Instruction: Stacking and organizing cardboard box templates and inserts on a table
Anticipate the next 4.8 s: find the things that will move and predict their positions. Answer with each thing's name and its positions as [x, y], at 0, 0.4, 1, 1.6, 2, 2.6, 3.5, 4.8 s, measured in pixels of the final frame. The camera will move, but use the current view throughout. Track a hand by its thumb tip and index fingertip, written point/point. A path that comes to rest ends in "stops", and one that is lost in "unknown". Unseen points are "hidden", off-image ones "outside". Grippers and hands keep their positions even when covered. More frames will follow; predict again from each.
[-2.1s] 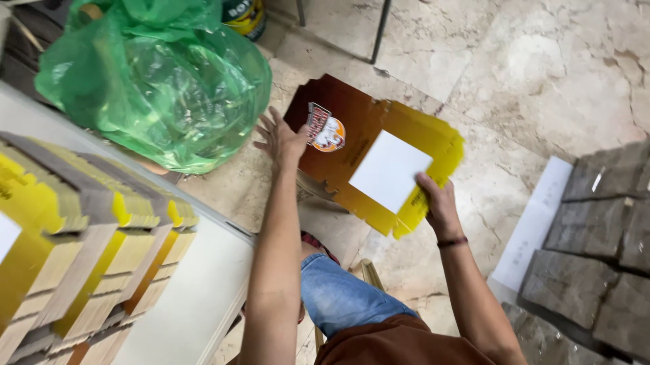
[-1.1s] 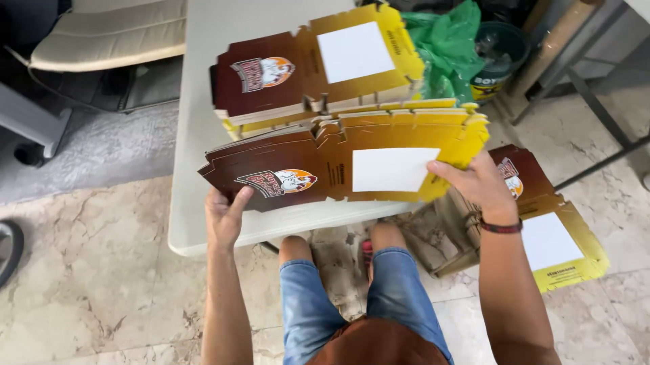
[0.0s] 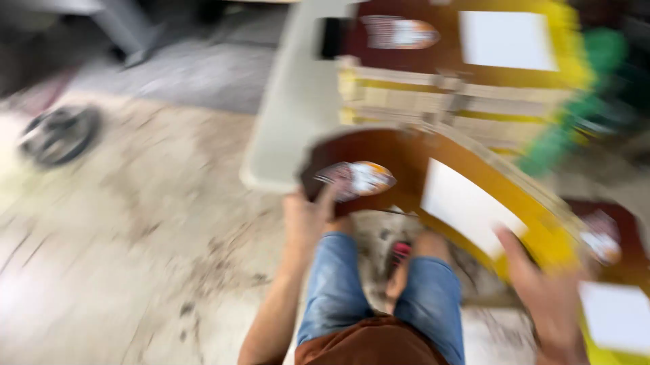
bundle of brown and yellow box templates: [437, 193] [383, 276] [373, 292] [368, 291] [367, 300] [359, 294] [374, 300] [367, 296]
left hand: [339, 182]/[322, 162] [322, 265]/[305, 277] [308, 280]/[325, 282] [286, 277]/[260, 250] [347, 236]/[348, 240] [326, 234]/[321, 264] [314, 247]/[318, 273] [316, 248]/[316, 274]
right hand: [498, 232]/[527, 216] [430, 270]/[450, 288] [382, 233]/[403, 247] [377, 242]/[410, 252] [361, 261]/[387, 254] [424, 279]/[419, 250] [412, 303]/[405, 295] [410, 297]/[394, 280]

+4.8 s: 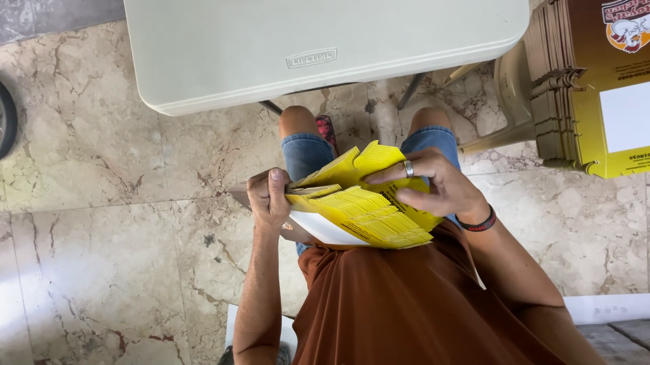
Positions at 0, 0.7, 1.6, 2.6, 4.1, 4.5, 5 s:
left hand: [271, 169]/[287, 196] [274, 170]/[290, 194] [275, 167]/[290, 192] [279, 164]/[288, 194] [283, 164]/[283, 193] stops
right hand: [392, 197]/[369, 182] [388, 206]/[374, 178] [375, 204]/[363, 173] [368, 204]/[358, 173] [364, 202]/[355, 171] [365, 199]/[356, 172] [352, 186]/[344, 180]

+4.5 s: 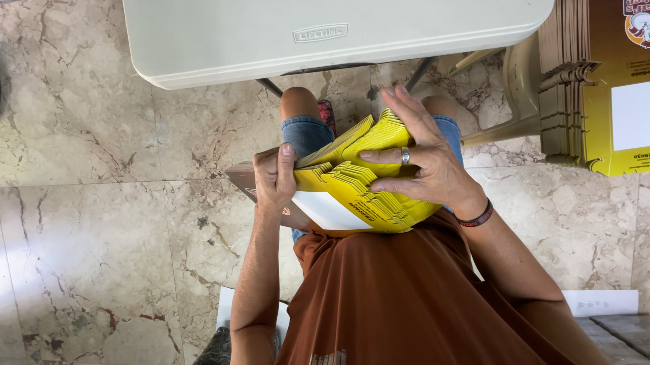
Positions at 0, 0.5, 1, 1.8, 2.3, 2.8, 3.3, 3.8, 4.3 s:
bundle of brown and yellow box templates: [343, 186] [339, 186] [341, 185] [358, 167] outside outside outside outside outside
left hand: [287, 145]/[287, 176] [289, 144]/[284, 177] [366, 95]/[346, 122] [267, 173]/[256, 152] outside outside [236, 29]/outside unknown
right hand: [370, 186]/[364, 156] [358, 171]/[351, 164] [395, 149]/[408, 121] [472, 142]/[473, 115] outside outside outside unknown

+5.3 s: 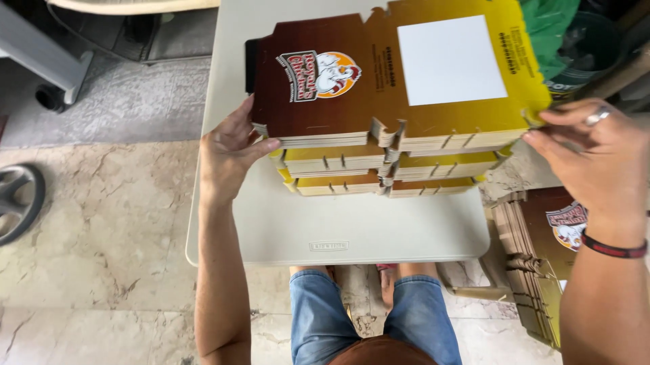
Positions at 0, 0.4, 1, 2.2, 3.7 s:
bundle of brown and yellow box templates: [391, 76] [390, 72] [369, 73] [332, 54] [332, 54]
bundle of brown and yellow box templates: [559, 259] [559, 259] [559, 259] [584, 272] outside
left hand: [278, 143]/[252, 95] [272, 138]/[251, 96] [268, 136]/[245, 103] [324, 221]/[322, 211] [398, 292]/[400, 247]
right hand: [525, 133]/[546, 120] [532, 128]/[544, 121] [531, 130]/[535, 126] [609, 337]/[628, 356] outside

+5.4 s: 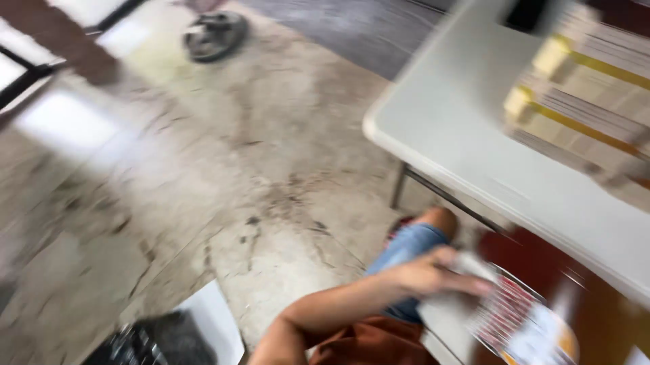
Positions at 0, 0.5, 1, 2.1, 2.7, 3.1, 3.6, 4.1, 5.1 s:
bundle of brown and yellow box templates: [579, 314] [491, 309] [452, 298] [493, 320] [503, 317] [494, 315] [495, 317] [497, 311] [584, 316]
left hand: [484, 290]/[480, 289] [443, 247]/[450, 248] [378, 246]/[373, 238] [460, 233]/[441, 261] [461, 236]/[439, 259] [461, 236]/[441, 260] [462, 237]/[441, 260] [469, 236]/[443, 257] [399, 150]/[409, 162]

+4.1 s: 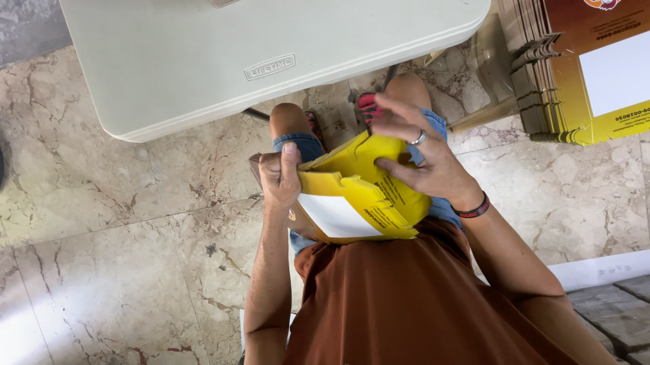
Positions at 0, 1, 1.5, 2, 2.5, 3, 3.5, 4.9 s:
bundle of brown and yellow box templates: [350, 195] [417, 112] [389, 101] [362, 90] [338, 81] outside outside outside
a few brown and yellow box templates: hidden [404, 187] outside outside stops
left hand: [289, 144]/[296, 179] [145, 148]/[181, 136] unknown
right hand: [375, 162]/[367, 143] [513, 165]/[521, 143] outside [473, 142]/[470, 137] [509, 60]/[498, 49] outside unknown

